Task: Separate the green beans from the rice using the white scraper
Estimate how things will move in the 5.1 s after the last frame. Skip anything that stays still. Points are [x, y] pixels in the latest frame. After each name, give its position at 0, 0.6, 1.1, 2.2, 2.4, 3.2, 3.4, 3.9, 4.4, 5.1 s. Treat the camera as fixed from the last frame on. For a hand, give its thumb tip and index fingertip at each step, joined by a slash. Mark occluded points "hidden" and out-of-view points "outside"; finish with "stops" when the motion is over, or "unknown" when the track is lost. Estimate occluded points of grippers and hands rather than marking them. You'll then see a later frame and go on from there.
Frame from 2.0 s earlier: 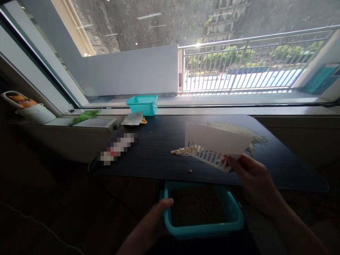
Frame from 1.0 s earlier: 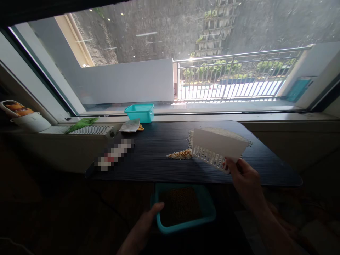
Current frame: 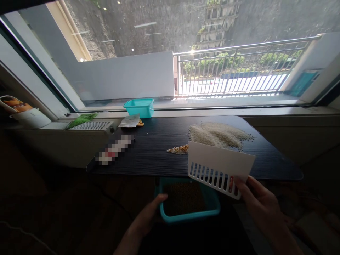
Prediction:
white slotted scraper: [219, 167] [219, 143] [217, 144] [219, 150] [200, 146] [209, 140] [204, 143] [209, 147] [210, 153] [208, 144]
teal plastic tub of beans: [188, 200] [187, 199] [186, 201] [185, 200] [184, 200] [181, 199] [181, 199] [181, 200] [182, 199] [190, 213]
left hand: [165, 193]/[171, 193] [163, 193]/[170, 194] [163, 193]/[170, 193] [162, 194]/[168, 194] [160, 193]/[166, 194] [158, 194]/[165, 194] [158, 193]/[164, 193] [158, 193]/[165, 193] [159, 193]/[166, 193] [158, 194]/[170, 199]
right hand: [235, 177]/[231, 174] [229, 151]/[227, 153] [228, 150]/[225, 152] [228, 161]/[226, 162] [209, 156]/[208, 159] [217, 148]/[217, 152] [215, 149]/[214, 153] [220, 158]/[218, 159] [224, 163]/[221, 163] [220, 151]/[218, 154]

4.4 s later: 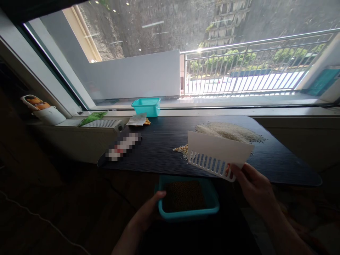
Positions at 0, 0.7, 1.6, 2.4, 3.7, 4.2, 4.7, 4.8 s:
white slotted scraper: [217, 154] [215, 145] [211, 147] [207, 140] [174, 148] [170, 148] [210, 142] [211, 142]
teal plastic tub of beans: [188, 198] [196, 212] [196, 211] [185, 210] [167, 202] [160, 200] [186, 205] [190, 207]
left hand: [165, 191]/[171, 192] [164, 192]/[175, 198] [164, 192]/[176, 199] [154, 192]/[168, 201] [137, 189]/[150, 195] [131, 189]/[145, 195] [156, 188]/[169, 196] [159, 188]/[172, 196]
right hand: [232, 165]/[229, 164] [228, 151]/[226, 155] [223, 155]/[222, 159] [217, 145]/[216, 149] [186, 149]/[187, 154] [182, 151]/[182, 155] [220, 146]/[218, 149] [221, 147]/[220, 151]

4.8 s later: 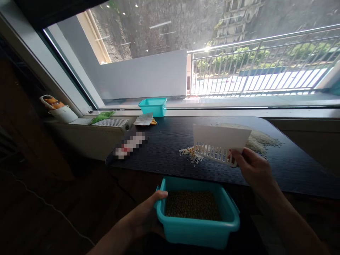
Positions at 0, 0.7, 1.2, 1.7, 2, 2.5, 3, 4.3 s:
white slotted scraper: [220, 145] [219, 144] [220, 147] [212, 146] [215, 147] [211, 149] [212, 150] [232, 148]
right hand: [231, 150]/[229, 154] [230, 149]/[227, 150] [232, 153]/[229, 153] [225, 151]/[222, 152] [228, 153]/[225, 154] [225, 155]/[222, 157] [226, 156]/[222, 156] [238, 162]/[244, 169]

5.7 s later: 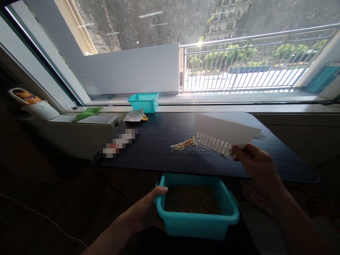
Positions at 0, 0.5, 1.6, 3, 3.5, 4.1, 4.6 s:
white slotted scraper: [223, 135] [219, 140] [219, 144] [212, 151] [208, 156] [218, 150] [221, 143]
teal plastic tub of beans: [195, 205] [195, 205] [190, 202] [186, 201] stops
left hand: [165, 186]/[176, 192] [165, 186]/[177, 193] [161, 186]/[172, 192] [158, 185]/[169, 192] stops
right hand: [231, 147]/[232, 150] [229, 153]/[229, 156] [228, 159]/[227, 161] [225, 162]/[226, 165] [220, 168]/[219, 168] [222, 167]/[221, 168] [226, 155]/[226, 159]

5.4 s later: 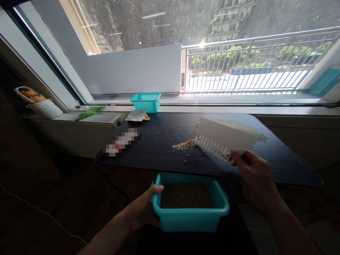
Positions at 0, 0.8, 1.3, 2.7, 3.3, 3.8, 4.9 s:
white slotted scraper: [223, 140] [196, 151] [212, 146] [224, 139] [215, 147] [213, 142] [207, 133]
right hand: [231, 152]/[231, 156] [210, 164]/[209, 166] [220, 158]/[220, 161] [232, 152]/[232, 156] [227, 159]/[226, 160] [224, 156]/[223, 156] [217, 144]/[217, 147]

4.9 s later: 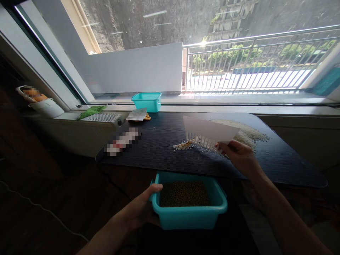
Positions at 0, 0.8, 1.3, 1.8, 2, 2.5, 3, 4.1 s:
white slotted scraper: [208, 132] [213, 142] [214, 143] [211, 144] [208, 145] [208, 149] [184, 148] [235, 139]
teal plastic tub of beans: [188, 200] [191, 201] [192, 200] [192, 201] [192, 201] [185, 198] [179, 195] [187, 199]
left hand: [161, 183]/[171, 190] [164, 184]/[174, 191] [164, 184]/[174, 191] [164, 184]/[175, 192] [163, 184]/[174, 191] [158, 182]/[169, 189] [152, 182]/[164, 191] [160, 183]/[170, 189]
right hand: [218, 143]/[218, 146] [226, 154]/[225, 155] [226, 155]/[225, 156] [224, 155]/[223, 157] [221, 156]/[220, 158] [220, 160]/[221, 163] [196, 159]/[195, 159] [238, 154]/[237, 156]

